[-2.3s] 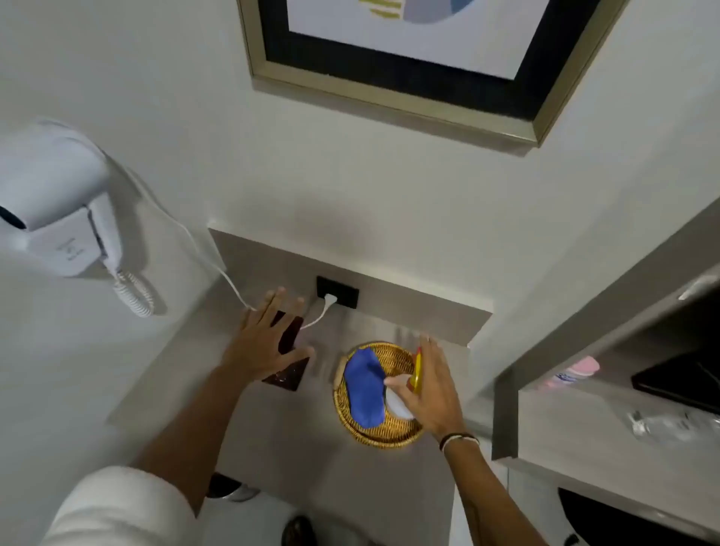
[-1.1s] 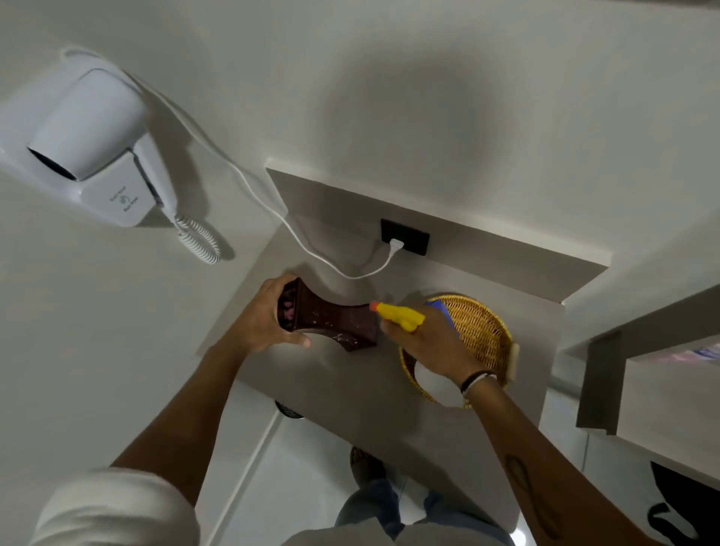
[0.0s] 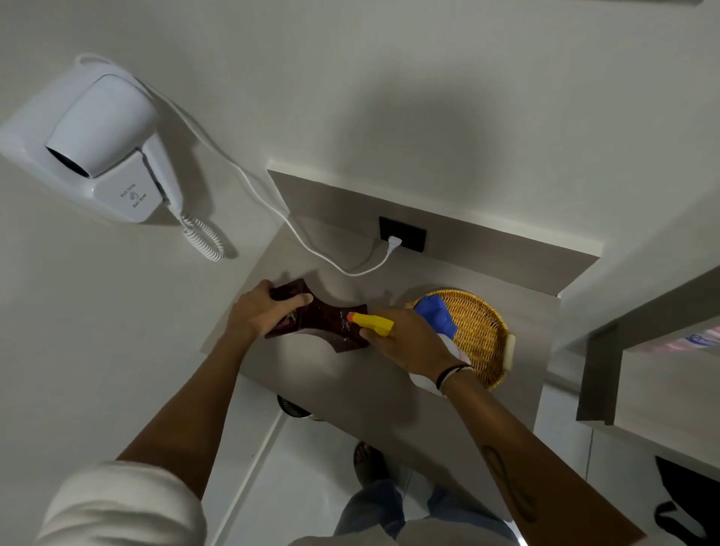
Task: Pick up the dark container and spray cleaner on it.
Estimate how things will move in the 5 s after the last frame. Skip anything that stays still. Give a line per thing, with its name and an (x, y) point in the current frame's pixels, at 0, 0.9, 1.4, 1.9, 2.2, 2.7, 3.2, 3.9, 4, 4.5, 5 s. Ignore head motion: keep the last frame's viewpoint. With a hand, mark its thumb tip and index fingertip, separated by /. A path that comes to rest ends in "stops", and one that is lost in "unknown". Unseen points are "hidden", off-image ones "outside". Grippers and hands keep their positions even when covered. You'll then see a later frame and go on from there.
dark red hourglass-shaped container: (321, 316) (319, 321) (325, 320) (320, 332) (325, 331) (332, 325) (325, 329) (326, 325) (326, 324) (322, 337) (332, 339)
white spray bottle with yellow nozzle: (408, 347) (400, 346) (405, 352) (403, 352) (403, 354) (413, 358) (408, 351) (416, 360) (414, 361) (406, 357) (443, 355)
left hand: (310, 297)/(283, 296) (301, 355)/(289, 292) (316, 310)/(297, 289) (315, 301)/(296, 300) (317, 356)/(296, 293) (323, 326)/(293, 285) (324, 298)/(297, 301) (304, 349)/(291, 294) (313, 333)/(288, 304) (326, 308)/(285, 323) (331, 304)/(286, 324)
right hand: (363, 326)/(358, 313) (358, 325)/(363, 321) (360, 336)/(370, 338) (355, 337)/(368, 338) (356, 340)/(366, 339) (369, 341)/(378, 342) (362, 333)/(373, 333) (371, 345)/(379, 344) (368, 347)/(376, 347) (356, 343)/(371, 343) (408, 322)/(410, 318)

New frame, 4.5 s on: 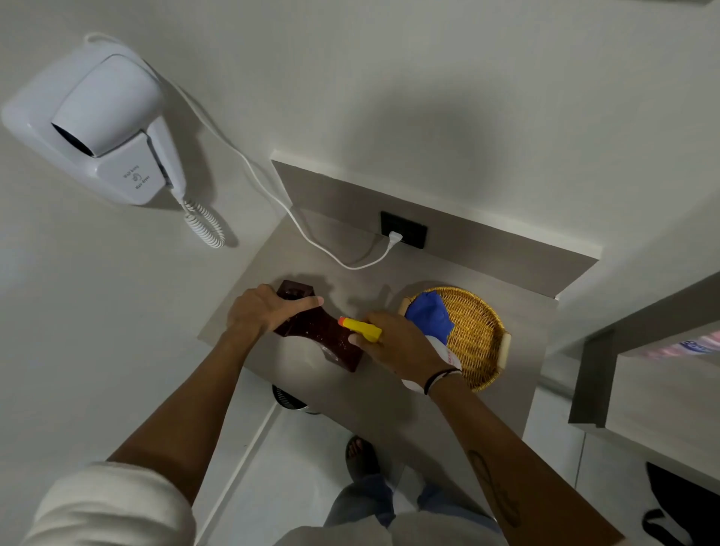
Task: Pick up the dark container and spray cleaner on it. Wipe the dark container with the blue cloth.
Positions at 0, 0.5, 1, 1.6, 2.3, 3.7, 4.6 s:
dark red hourglass-shaped container: (318, 326) (328, 329) (336, 333) (329, 321) (327, 320) (300, 306) (297, 302)
white spray bottle with yellow nozzle: (401, 350) (437, 350) (476, 329) (480, 338) stops
blue cloth: (430, 314) (430, 314) (430, 314) (430, 314) (420, 302) (308, 283) (298, 285)
left hand: (324, 298)/(282, 312) (328, 295)/(283, 313) (341, 302)/(299, 312) (334, 290)/(288, 299) (318, 286)/(292, 264) (296, 333)/(300, 281) (307, 330)/(303, 292)
right hand: (352, 334)/(367, 335) (404, 315)/(406, 312) (470, 303)/(491, 285) (431, 368)/(444, 364) (410, 332)/(427, 304) (318, 332)/(319, 298) (309, 323)/(315, 291)

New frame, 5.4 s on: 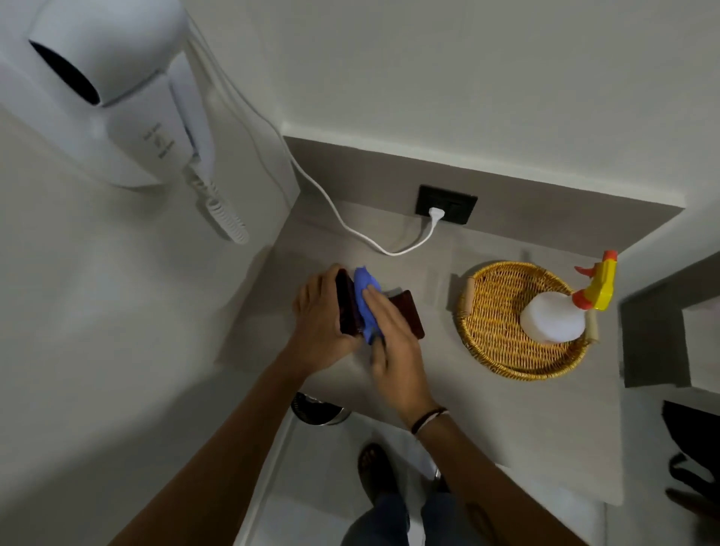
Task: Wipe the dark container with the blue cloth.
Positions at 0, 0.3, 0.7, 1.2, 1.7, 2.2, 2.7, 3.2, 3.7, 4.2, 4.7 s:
dark red hourglass-shaped container: (349, 305) (358, 316) (375, 311) (404, 288) (414, 284) (396, 285) (346, 297) (340, 292) (336, 295) (328, 298) (355, 302)
blue cloth: (367, 301) (398, 303) (416, 299) (462, 306) (462, 298) (456, 302) (387, 283) (356, 279) (348, 280) (341, 284) (396, 285)
left hand: (365, 335)/(342, 281) (355, 346)/(328, 280) (377, 338)/(340, 266) (423, 315)/(381, 233) (440, 332)/(409, 243) (412, 317)/(386, 251) (333, 322)/(318, 261) (347, 312)/(330, 267) (348, 310)/(335, 274) (334, 321)/(318, 272) (336, 356)/(352, 265)
right hand: (380, 333)/(369, 291) (410, 342)/(400, 303) (425, 329)/(424, 291) (472, 318)/(473, 290) (471, 306)/(472, 279) (463, 312)/(468, 284) (398, 312)/(400, 276) (373, 311)/(367, 276) (361, 321)/(350, 282) (358, 319)/(347, 286) (401, 315)/(398, 285)

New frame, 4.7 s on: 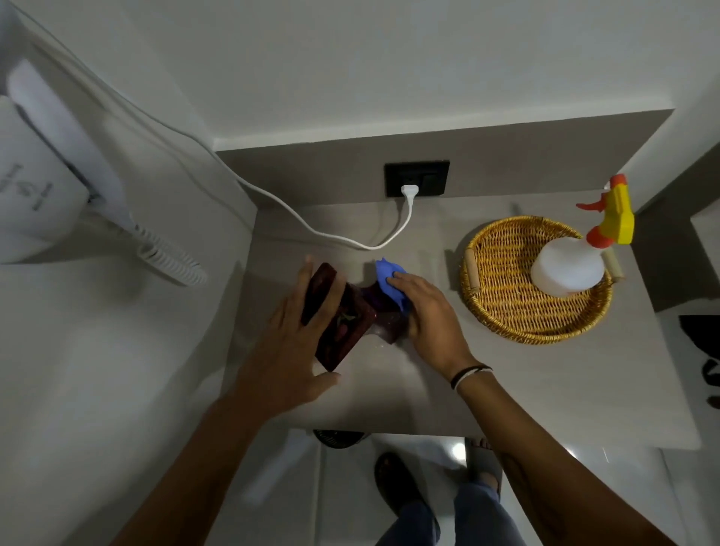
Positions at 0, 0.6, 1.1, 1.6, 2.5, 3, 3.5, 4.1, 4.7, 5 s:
dark red hourglass-shaped container: (351, 315) (372, 317) (365, 314) (347, 322) (353, 319) (365, 318) (389, 298) (377, 311) (352, 309) (342, 309)
blue cloth: (390, 281) (412, 282) (421, 297) (395, 298) (397, 292) (409, 291) (433, 299) (426, 296) (393, 294) (374, 298)
left hand: (347, 382)/(335, 274) (327, 338)/(366, 290) (351, 342)/(327, 275) (334, 364)/(308, 285) (344, 360)/(312, 285) (360, 359)/(319, 283) (425, 323)/(379, 231) (386, 362)/(354, 272) (367, 353)/(314, 270) (370, 353)/(311, 275)
right hand: (405, 313)/(393, 280) (436, 312)/(421, 275) (443, 326)/(435, 282) (415, 337)/(401, 299) (411, 328)/(401, 292) (429, 333)/(417, 291) (452, 336)/(446, 295) (446, 331)/(438, 291) (410, 331)/(400, 293) (393, 338)/(377, 298)

